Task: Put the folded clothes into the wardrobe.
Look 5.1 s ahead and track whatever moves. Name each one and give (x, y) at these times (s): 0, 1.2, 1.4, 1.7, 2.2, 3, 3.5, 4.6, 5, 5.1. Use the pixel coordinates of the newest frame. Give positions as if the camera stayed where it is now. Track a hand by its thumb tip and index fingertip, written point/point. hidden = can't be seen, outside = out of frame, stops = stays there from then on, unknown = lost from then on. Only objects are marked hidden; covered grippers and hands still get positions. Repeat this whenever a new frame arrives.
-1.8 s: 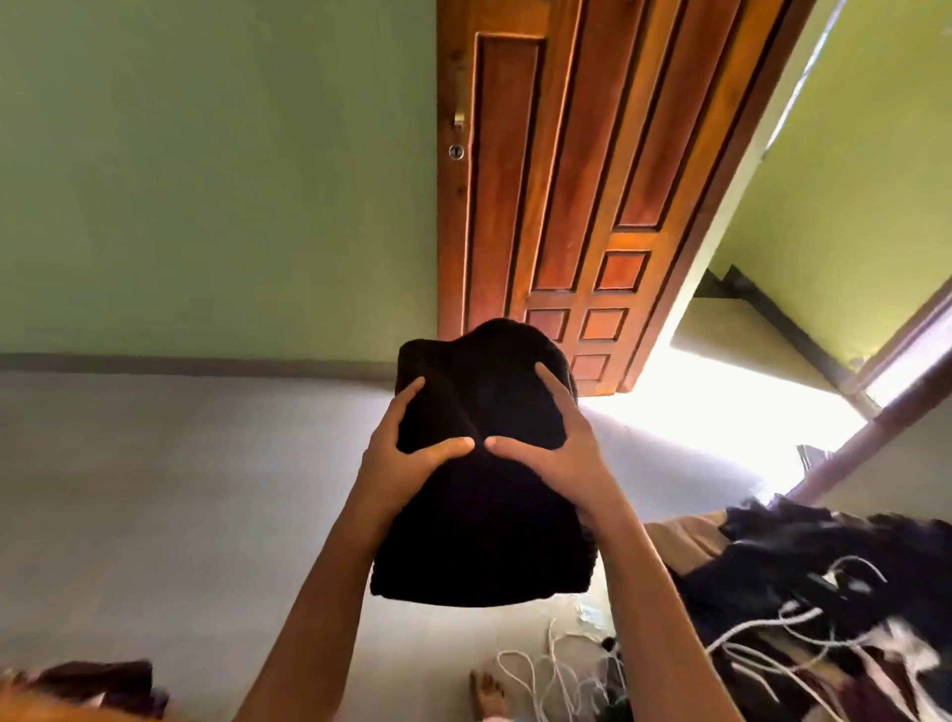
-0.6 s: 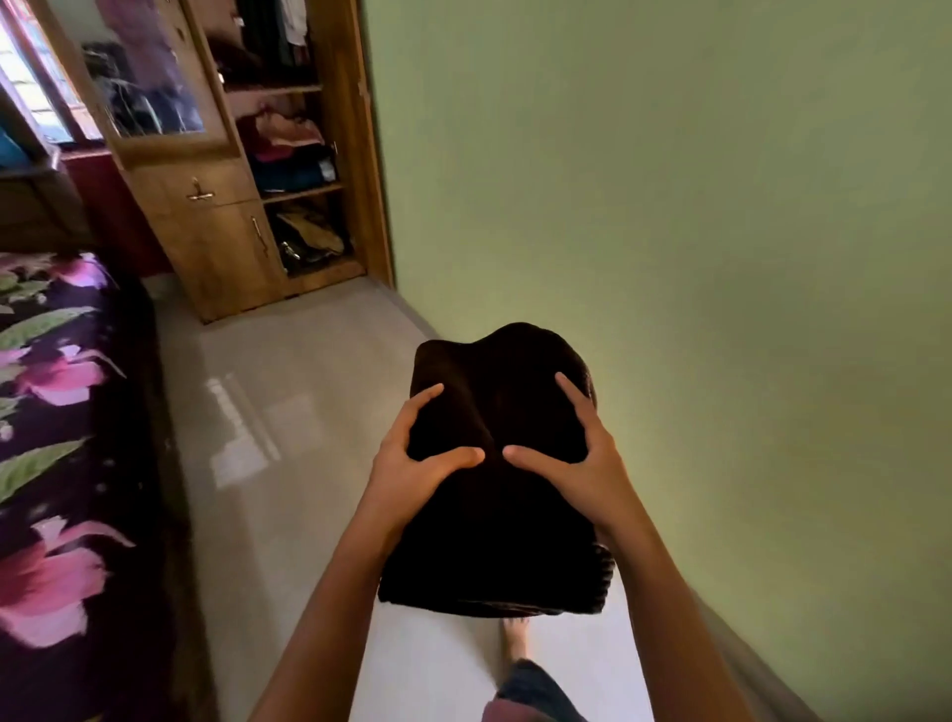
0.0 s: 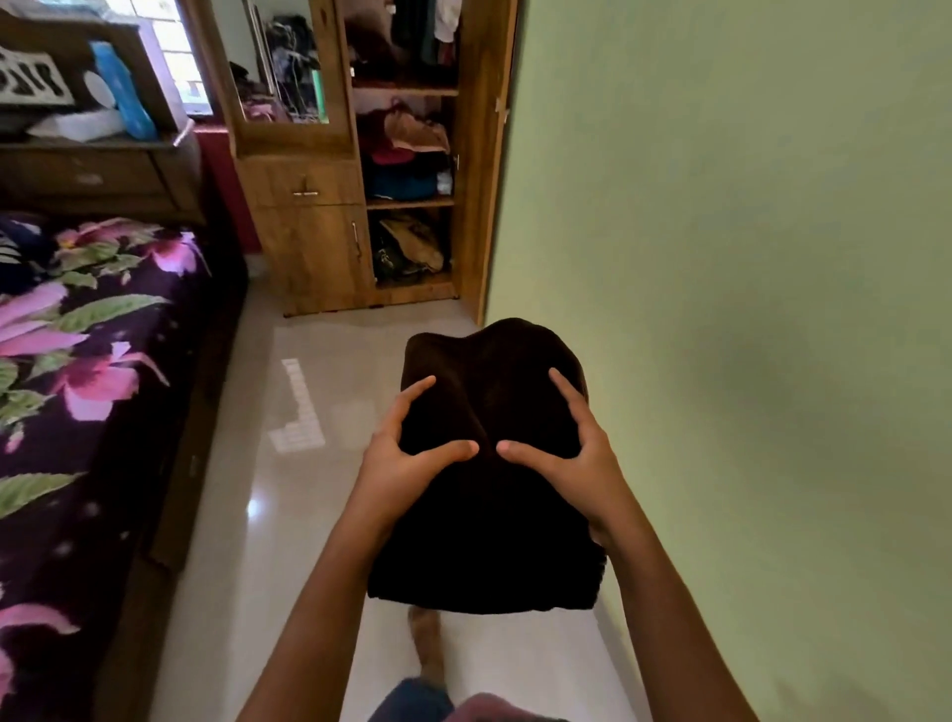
dark brown folded clothes: (491, 470) (420, 107) (420, 98) (406, 58) (383, 9) (371, 26) (360, 21) hidden hidden hidden
left hand: (471, 425)/(435, 360) (411, 107)/(395, 89) (411, 97)/(396, 82) (402, 65)/(388, 48) (381, 10)/outside (364, 30)/(358, 19) (403, 40)/(404, 37) (427, 215)/(445, 227) (341, 341)/(363, 370) (329, 396)/(350, 431)
right hand: (498, 430)/(548, 353) (425, 109)/(431, 90) (424, 98)/(430, 81) (413, 66)/(419, 47) (388, 10)/outside (372, 27)/(377, 19) (406, 48)/(411, 43) (412, 225)/(431, 245) (312, 362)/(319, 400) (292, 419)/(295, 467)

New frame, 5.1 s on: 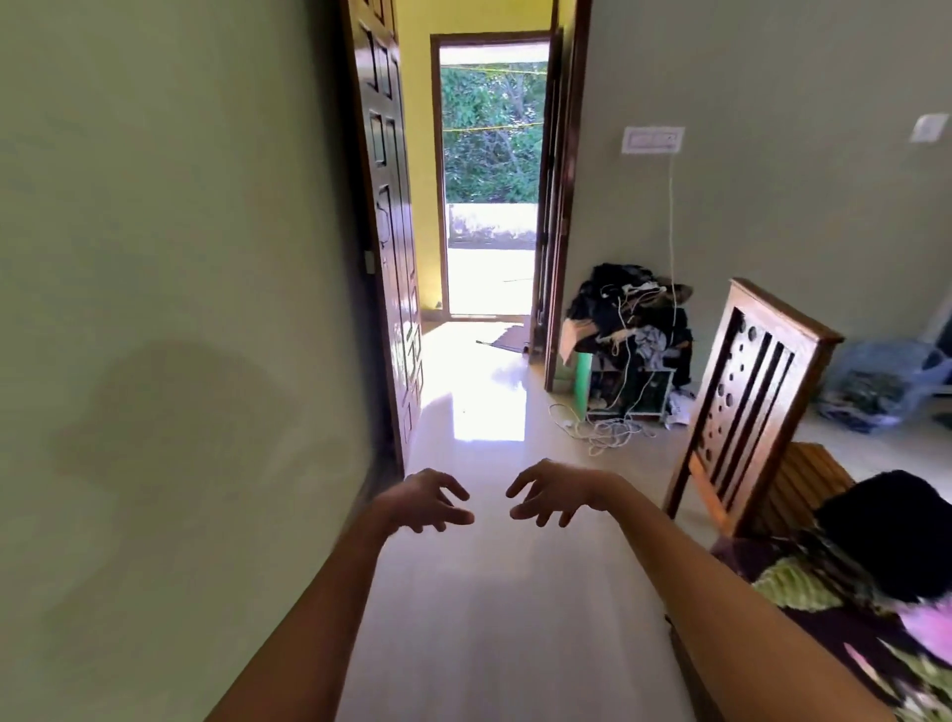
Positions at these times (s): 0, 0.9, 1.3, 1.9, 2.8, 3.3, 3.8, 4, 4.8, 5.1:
left hand: (477, 517)/(466, 504) (565, 314)/(561, 314) (594, 302)/(594, 302) (646, 281)/(647, 282) (825, 289)/(831, 292) outside outside outside outside outside
right hand: (508, 513)/(509, 498) (579, 317)/(580, 317) (607, 305)/(608, 307) (654, 285)/(658, 289) (829, 293)/(838, 301) outside outside outside outside outside

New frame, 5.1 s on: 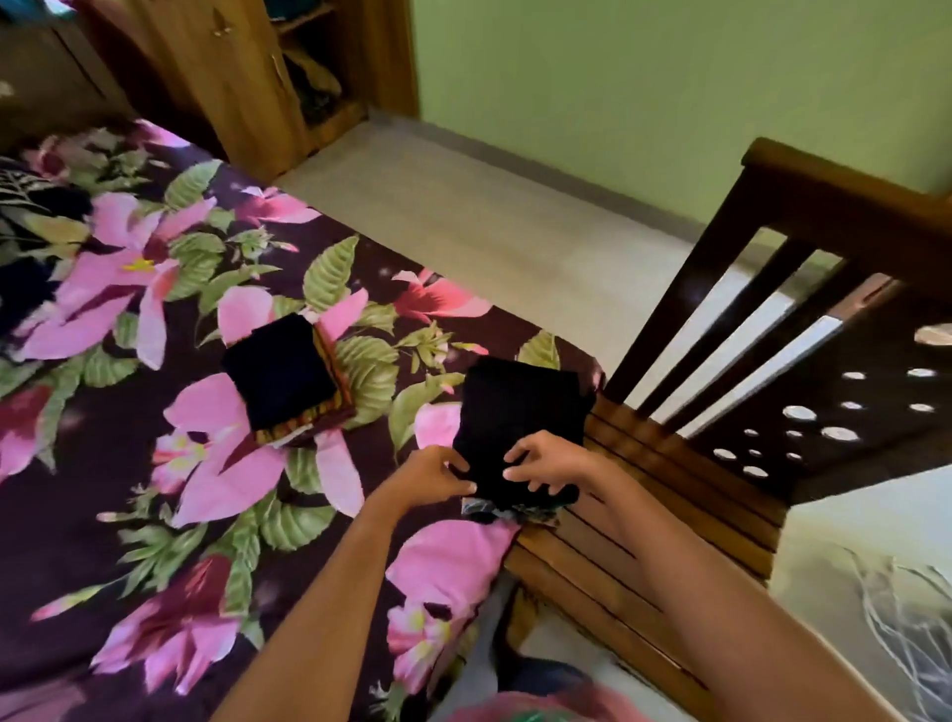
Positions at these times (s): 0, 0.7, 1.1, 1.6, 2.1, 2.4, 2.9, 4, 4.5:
black folded clothes: (521, 424) (521, 427) (523, 424) (524, 429) (524, 431) (520, 444) (516, 454) (579, 573) outside
left hand: (476, 485)/(466, 470) (512, 409)/(479, 380) (512, 415)/(481, 377) (514, 419)/(488, 383) (515, 418)/(488, 384) (510, 431)/(482, 398) (512, 438)/(482, 407) (576, 575)/(528, 479) outside
right hand: (503, 471)/(507, 460) (544, 411)/(580, 398) (540, 410)/(579, 388) (537, 412)/(566, 391) (539, 412)/(565, 390) (533, 428)/(559, 403) (527, 441)/(558, 413) (621, 564)/(663, 500) outside

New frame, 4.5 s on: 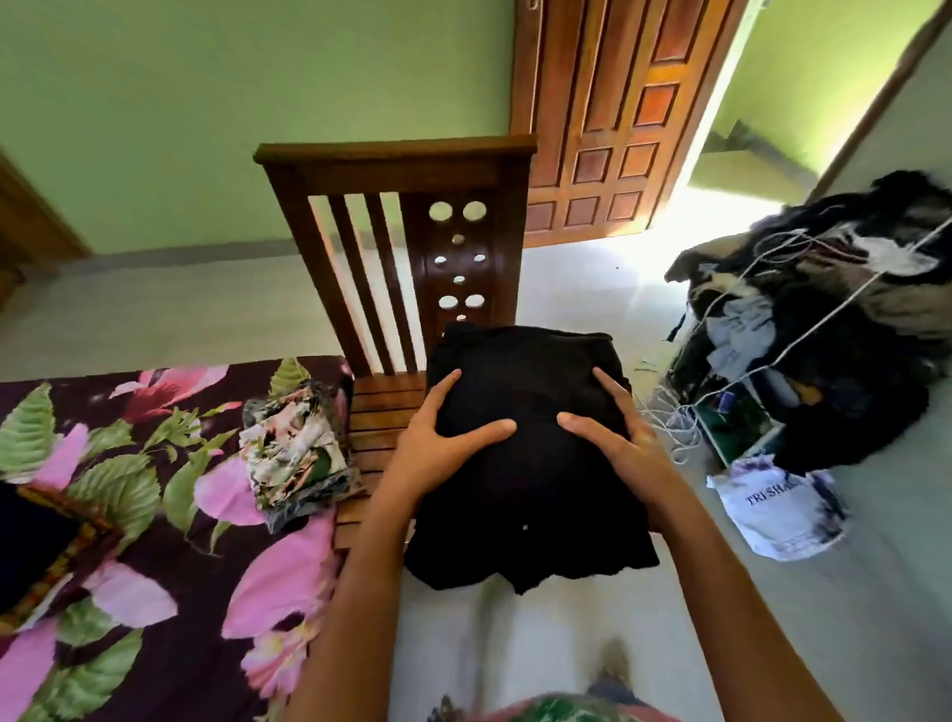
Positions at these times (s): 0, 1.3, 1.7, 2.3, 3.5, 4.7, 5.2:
black folded clothes: (530, 454) (691, 166) (603, 111) (435, 82) (96, 72) outside outside
left hand: (511, 422)/(463, 364) (683, 131)/(639, 119) (596, 77)/(554, 80) (419, 57)/(385, 66) (63, 50)/(33, 64) outside outside
right hand: (560, 414)/(591, 363) (715, 126)/(724, 111) (612, 77)/(615, 66) (430, 54)/(424, 45) (79, 44)/(71, 42) outside outside

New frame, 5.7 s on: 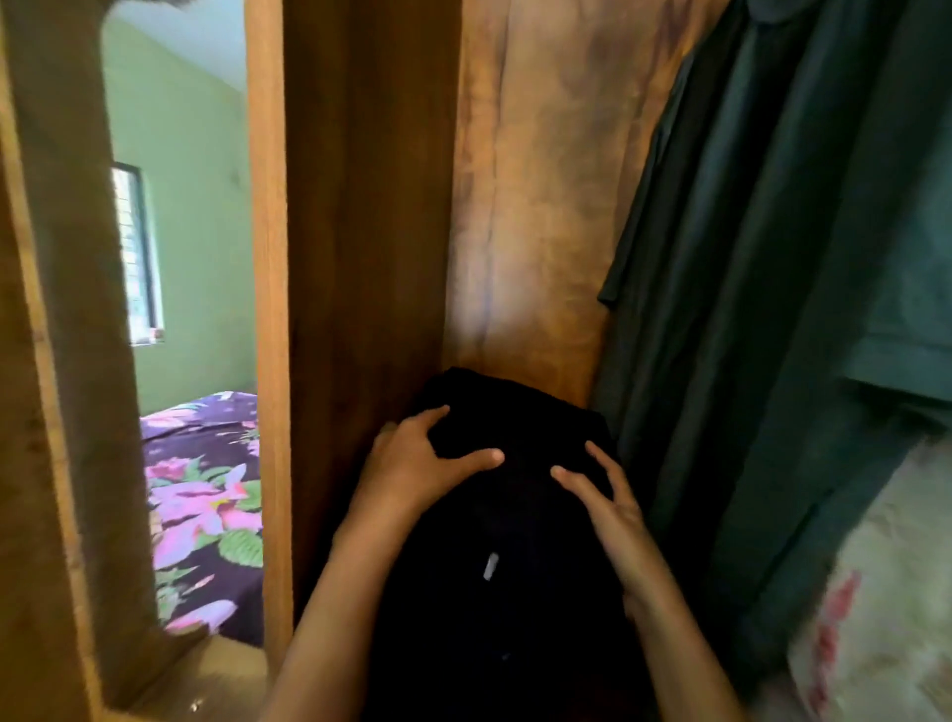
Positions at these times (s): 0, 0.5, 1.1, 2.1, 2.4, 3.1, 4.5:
black folded clothes: (506, 536) (488, 554) (478, 589) hidden hidden hidden hidden
left hand: (493, 444)/(451, 392) (463, 469)/(457, 451) (450, 507)/(439, 491) unknown
right hand: (543, 473)/(565, 441) (494, 466)/(492, 444) (471, 508)/(488, 492) unknown

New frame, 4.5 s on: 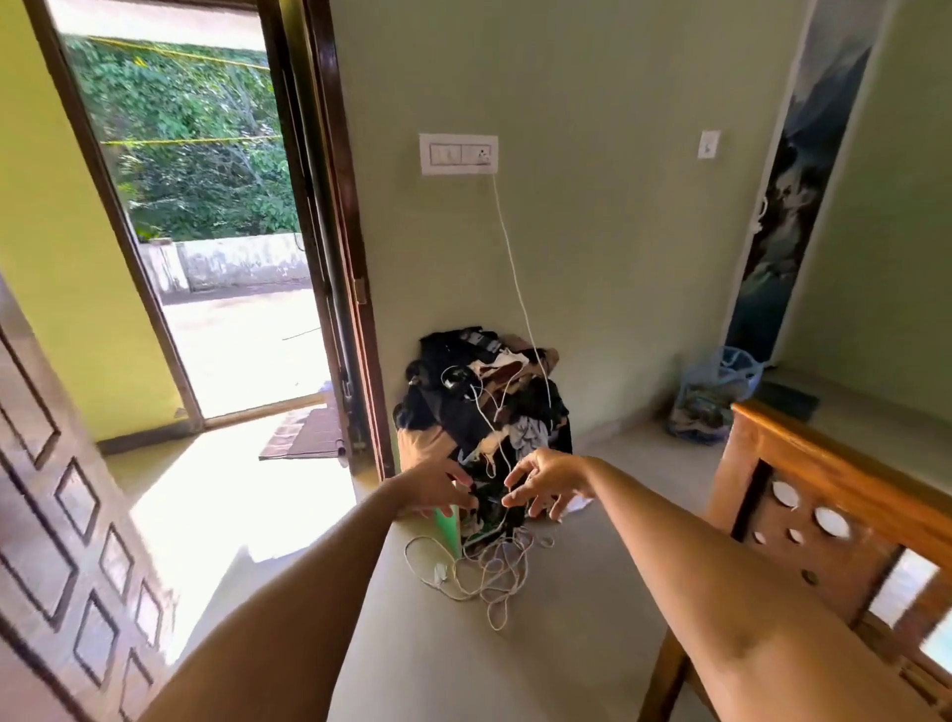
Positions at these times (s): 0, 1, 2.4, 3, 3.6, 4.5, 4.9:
left hand: (472, 501)/(468, 483) (647, 346)/(647, 345) outside outside outside outside outside
right hand: (504, 506)/(508, 490) (654, 353)/(661, 358) outside outside outside outside outside

